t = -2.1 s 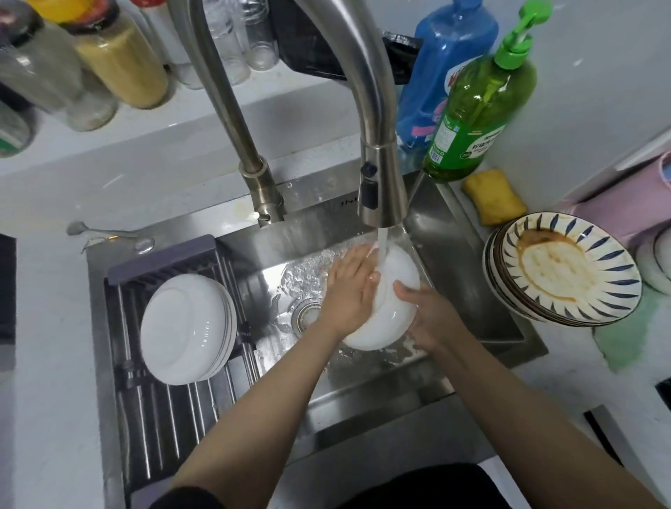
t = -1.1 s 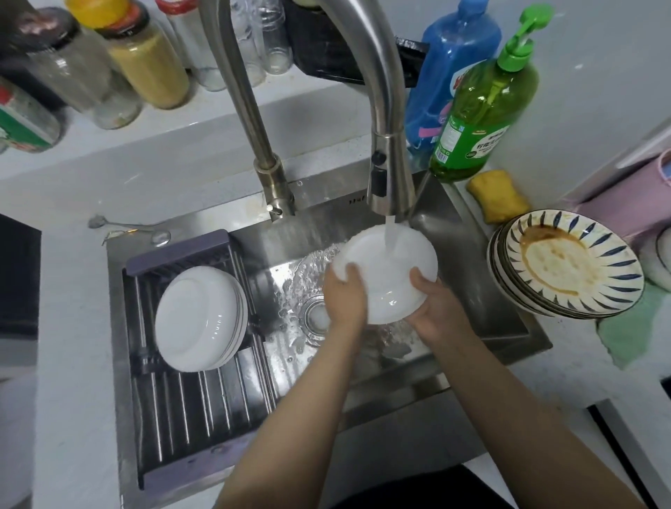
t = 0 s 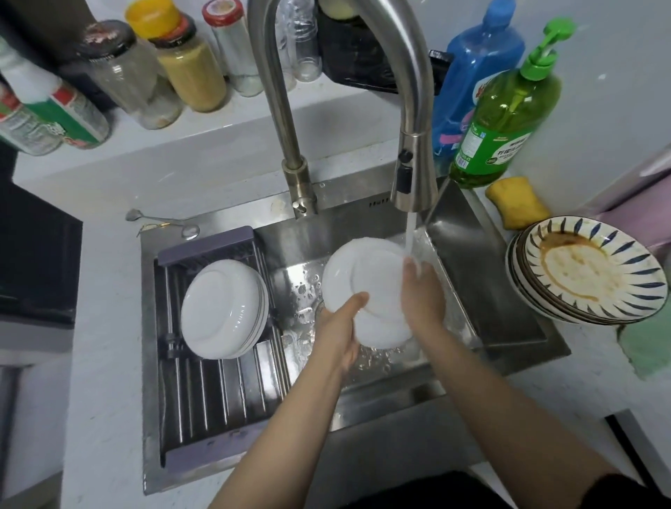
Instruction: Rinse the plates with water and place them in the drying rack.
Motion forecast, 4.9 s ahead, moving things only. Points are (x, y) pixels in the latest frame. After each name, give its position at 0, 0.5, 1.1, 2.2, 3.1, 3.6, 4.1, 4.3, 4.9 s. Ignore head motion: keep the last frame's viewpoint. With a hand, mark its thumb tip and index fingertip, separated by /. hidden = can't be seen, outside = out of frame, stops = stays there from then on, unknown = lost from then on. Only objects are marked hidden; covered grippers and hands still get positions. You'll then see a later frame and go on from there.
white plate: (375, 292) (273, 306) (218, 306) stops
white plate with blue-striped rim: (593, 268) (593, 268) (593, 268) (593, 268) (595, 269) (599, 264) (522, 238) (458, 244) (388, 276)
left hand: (369, 299)/(361, 290) (252, 307)/(227, 305) (199, 315)/(179, 331) (394, 286)/(379, 281) (545, 268)/(526, 270) (535, 270)/(539, 264) (463, 265)/(461, 259) (404, 267)/(402, 262) (346, 247)/(358, 251)
right hand: (410, 262)/(418, 267) (301, 296)/(300, 278) (218, 281)/(238, 268) (424, 282)/(424, 273) (620, 292)/(634, 274) (623, 277)/(623, 278) (562, 253)/(560, 238) (496, 257)/(491, 243) (429, 283)/(422, 274)

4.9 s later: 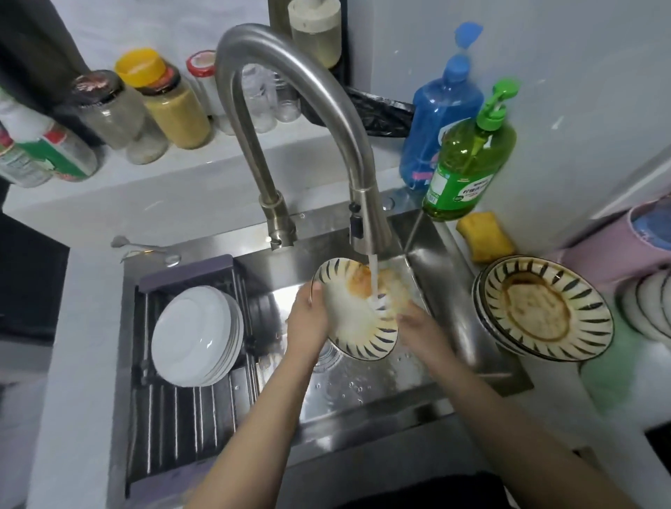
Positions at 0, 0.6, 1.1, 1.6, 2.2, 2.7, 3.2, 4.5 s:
white plate with blue-striped rim: (355, 309) (343, 309) (359, 326) (357, 328) (359, 329) (363, 325) (359, 319) (370, 307)
left hand: (314, 281)/(328, 284) (302, 288)/(315, 292) (315, 299)/(331, 308) (315, 302)/(334, 311) (316, 302)/(333, 304) (324, 290)/(337, 296) (317, 288)/(332, 291) (369, 285)/(365, 266)
right hand: (396, 316)/(392, 305) (359, 339)/(353, 325) (374, 337)/(371, 308) (371, 326)/(369, 304) (370, 328)/(364, 306) (371, 317)/(371, 299) (374, 314)/(365, 299) (371, 309)/(368, 299)

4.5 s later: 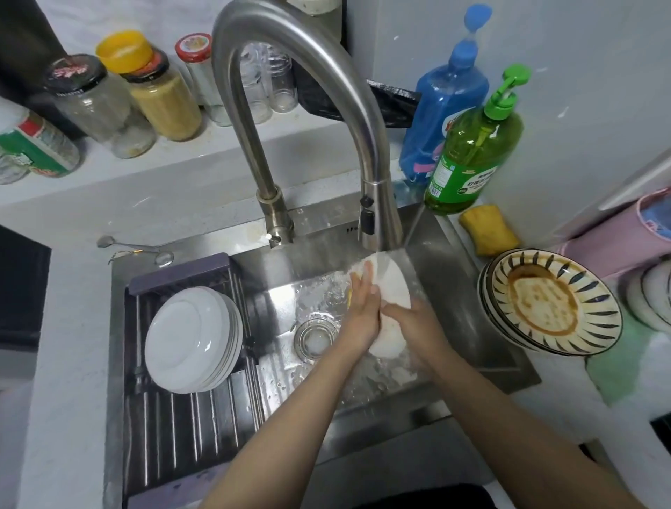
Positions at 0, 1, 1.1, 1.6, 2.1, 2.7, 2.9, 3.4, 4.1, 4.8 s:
white plate with blue-striped rim: (382, 304) (372, 319) (376, 312) (375, 289) (352, 310) (339, 299) (355, 302) (332, 321) (186, 333) (191, 335)
left hand: (377, 280)/(372, 261) (345, 277)/(352, 290) (349, 279)/(352, 281) (344, 290)/(362, 315) (343, 306)/(341, 302) (347, 303)/(353, 300) (358, 307)/(356, 305) (325, 331)/(323, 320) (162, 351)/(162, 355) (173, 354)/(148, 368)
right hand: (380, 305)/(376, 295) (383, 307)/(374, 298) (383, 306)/(374, 295) (384, 288)/(378, 281) (381, 288)/(380, 295) (345, 301)/(380, 282) (391, 276)/(400, 277) (372, 290)/(370, 294) (207, 321)/(219, 292) (207, 319)/(225, 289)

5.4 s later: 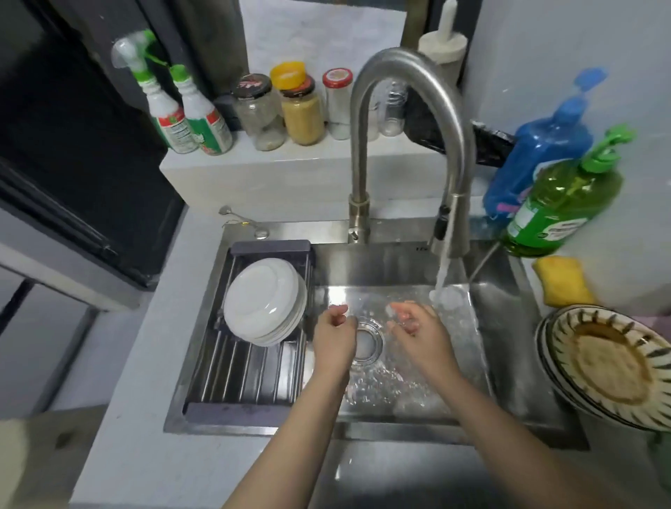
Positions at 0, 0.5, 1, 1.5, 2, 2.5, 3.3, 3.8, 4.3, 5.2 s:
white plate with blue-striped rim: (614, 366) (614, 366) (628, 369) (625, 363) (569, 322) (435, 309) (399, 307) (422, 338) (418, 313) (412, 321)
left hand: (350, 318)/(345, 307) (529, 341)/(539, 340) (564, 352)/(550, 346) (564, 354)/(554, 350) (519, 324)/(510, 317) (398, 286)/(409, 294) (369, 275)/(374, 283) (389, 299)/(399, 317) (380, 285)/(393, 295) (379, 292)/(391, 304)
right hand: (386, 321)/(384, 303) (587, 373)/(587, 356) (655, 404)/outside (659, 408)/outside (627, 363)/(649, 345) (475, 331)/(483, 317) (405, 344)/(393, 330) (414, 324)/(416, 308) (388, 333)/(378, 321) (401, 345)/(389, 330)

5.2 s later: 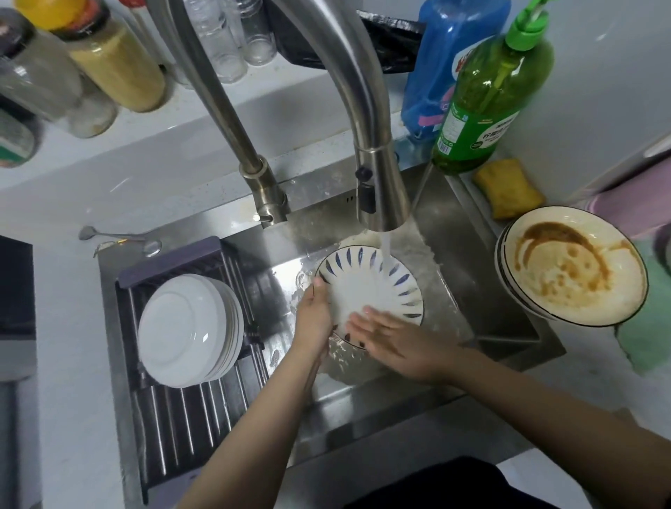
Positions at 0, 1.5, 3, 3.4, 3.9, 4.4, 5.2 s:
white plate with blue-striped rim: (368, 295) (377, 301) (375, 302) (381, 304) (378, 309) (381, 297) (365, 288)
left hand: (321, 275)/(340, 280) (328, 275)/(345, 279) (364, 256)/(366, 244) (365, 256)/(368, 247) (355, 250)/(365, 263) (366, 249)/(357, 249) (353, 274)/(357, 271)
right hand: (365, 337)/(346, 313) (380, 291)/(373, 264) (389, 297)/(382, 288) (394, 300)/(386, 286) (393, 305)/(384, 287) (401, 285)/(387, 269) (385, 253)/(394, 240)

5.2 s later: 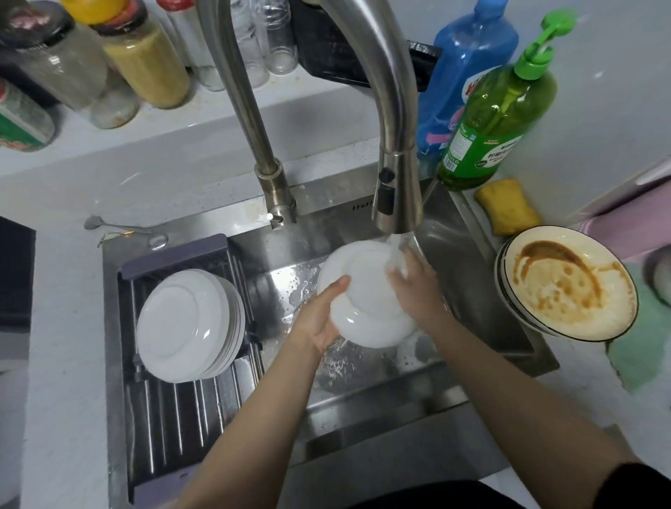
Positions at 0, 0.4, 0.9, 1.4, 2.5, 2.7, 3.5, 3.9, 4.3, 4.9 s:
white plate with blue-striped rim: (369, 293) (359, 291) (367, 291) (385, 287) (359, 294) (383, 318) (316, 304) (215, 321) (179, 326) (181, 326)
left hand: (360, 278)/(362, 277) (349, 293)/(352, 287) (346, 292)/(348, 290) (376, 282)/(359, 255) (312, 274)/(331, 276) (335, 283)/(354, 287) (262, 284)/(270, 271) (180, 318)/(180, 321) (139, 327)/(139, 347) (159, 323)/(146, 330)
right hand: (391, 260)/(399, 249) (387, 269)/(411, 262) (394, 279)/(382, 270) (392, 281)/(394, 266) (367, 328)/(347, 316) (378, 303)/(364, 273) (333, 316)/(328, 294) (239, 294)/(238, 280) (185, 296)/(207, 279) (195, 305)/(215, 285)

